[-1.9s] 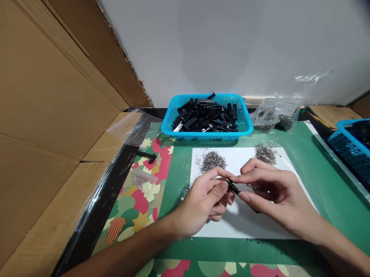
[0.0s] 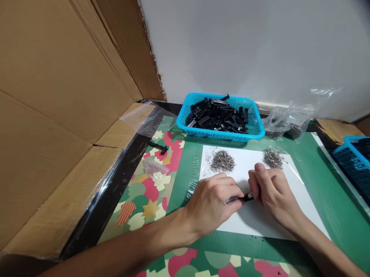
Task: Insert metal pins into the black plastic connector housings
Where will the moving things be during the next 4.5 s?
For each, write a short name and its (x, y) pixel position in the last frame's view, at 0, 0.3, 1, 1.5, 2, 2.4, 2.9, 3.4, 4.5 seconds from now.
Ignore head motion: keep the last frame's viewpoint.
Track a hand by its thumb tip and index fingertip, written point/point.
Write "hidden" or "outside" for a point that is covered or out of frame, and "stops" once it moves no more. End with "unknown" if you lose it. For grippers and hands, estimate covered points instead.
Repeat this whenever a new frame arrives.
black plastic connector housing: (245, 198) (247, 199) (249, 178) (247, 184) (247, 185) (248, 186) (249, 188) stops
thin metal rod tool: (273, 178) (269, 183) (322, 153) hidden hidden hidden hidden hidden hidden
left hand: (242, 199)/(246, 202) (241, 200)/(245, 205) (240, 187)/(237, 182) (234, 193)/(239, 190) (237, 194)/(243, 191) (239, 195)/(247, 192) (242, 199)/(248, 197) stops
right hand: (254, 165)/(259, 202) (245, 170)/(258, 204) (362, 143)/(300, 141) (279, 166)/(281, 174) (276, 172)/(276, 179) (262, 180)/(258, 183) (258, 181)/(256, 173) (260, 182)/(255, 176) (265, 184)/(259, 186)

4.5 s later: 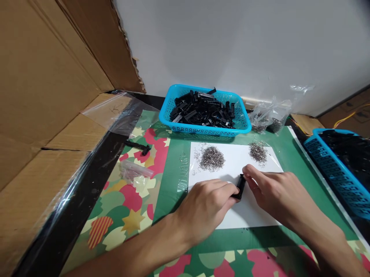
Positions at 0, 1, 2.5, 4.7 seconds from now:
left hand: (234, 197)/(239, 196) (235, 197)/(240, 194) (236, 196)/(241, 195) (227, 179)/(239, 175)
right hand: (253, 179)/(247, 181) (273, 134)/(251, 133) (264, 143)/(256, 150) unknown

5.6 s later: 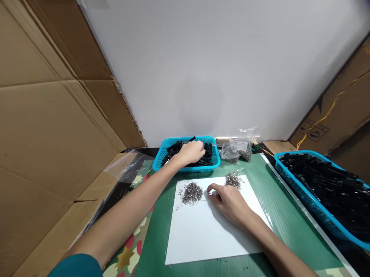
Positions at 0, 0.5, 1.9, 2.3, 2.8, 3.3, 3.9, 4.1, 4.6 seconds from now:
black plastic connector housing: hidden (175, 171) (191, 191) (192, 191) (191, 190) (195, 192) (198, 196) stops
left hand: (203, 151)/(201, 153) (180, 167)/(178, 167) (191, 204)/(194, 206) (192, 204)/(195, 206) (191, 203)/(196, 199) (193, 207)/(200, 209) (196, 211)/(204, 209) (201, 214)/(205, 212) (201, 212)/(203, 214)
right hand: (213, 194)/(209, 193) (205, 198)/(203, 199) (211, 197)/(213, 199) (213, 193)/(213, 194) (212, 192)/(213, 195) (213, 200)/(213, 199) (208, 206)/(213, 211) (205, 213)/(209, 218) (206, 210)/(206, 214)

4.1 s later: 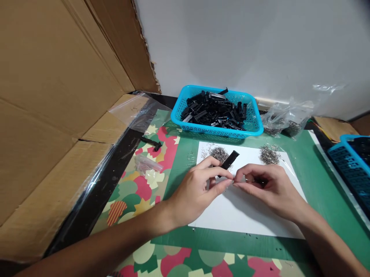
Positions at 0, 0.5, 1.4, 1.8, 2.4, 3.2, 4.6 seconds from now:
black plastic connector housing: (228, 162) (227, 162) (229, 164) (232, 166) (234, 168) (238, 173) (234, 195)
thin metal rod tool: (245, 179) (243, 183) (256, 193) (252, 200) (251, 197) hidden (255, 170)
left hand: (231, 182)/(235, 181) (233, 181)/(233, 183) (234, 180)/(221, 155) (238, 184)/(231, 164) (234, 185)/(231, 165) (231, 180)/(236, 177) (232, 200)/(231, 194)
right hand: (237, 183)/(238, 187) (239, 180)/(238, 184) (244, 179)/(238, 180) (245, 186)/(233, 181) (245, 184)/(234, 185) (247, 181)/(237, 183) (239, 169)/(240, 192)

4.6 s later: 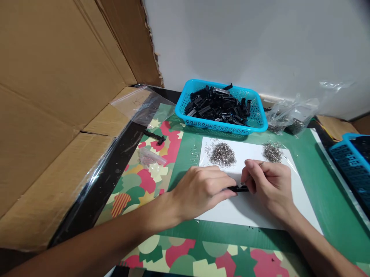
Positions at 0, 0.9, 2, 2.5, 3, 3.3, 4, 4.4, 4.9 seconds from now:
black plastic connector housing: (238, 189) (237, 187) (239, 181) (238, 182) (251, 171) (251, 175) (282, 194) (240, 173) (235, 170)
thin metal rod tool: (261, 164) hidden (245, 177) hidden hidden hidden hidden hidden hidden
left hand: (236, 193)/(235, 188) (231, 188)/(232, 195) (239, 185)/(235, 188) (236, 184)/(237, 188) (233, 172)/(239, 166) (233, 176)/(242, 167) (245, 202)/(256, 174) (237, 178)/(238, 168) (235, 174)/(232, 161)
right hand: (244, 162)/(244, 185) (246, 169)/(240, 190) (250, 162)/(238, 178) (245, 168)/(238, 183) (279, 150)/(266, 169) (267, 175)/(261, 179) (306, 196)/(295, 199) (285, 155)/(279, 158) (280, 159)/(279, 165)

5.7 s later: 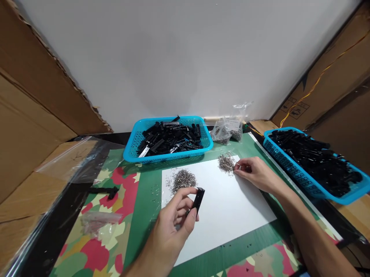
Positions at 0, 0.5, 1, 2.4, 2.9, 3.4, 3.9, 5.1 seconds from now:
black plastic connector housing: (198, 201) (199, 203) (197, 200) (199, 188) (191, 193) (193, 193) stops
left hand: (196, 206)/(196, 193) (198, 209)/(197, 190) (195, 205)/(193, 181) (206, 189)/(201, 189) (206, 193)/(198, 190) (205, 192)/(199, 189) (206, 192)/(203, 189) (208, 194)/(204, 191)
right hand: (236, 169)/(237, 174) (243, 164)/(243, 167) (239, 158)/(238, 158) (207, 206)/(212, 192) (200, 200)/(207, 189) (205, 205)/(210, 192) (207, 199)/(212, 188) (209, 200)/(213, 186)

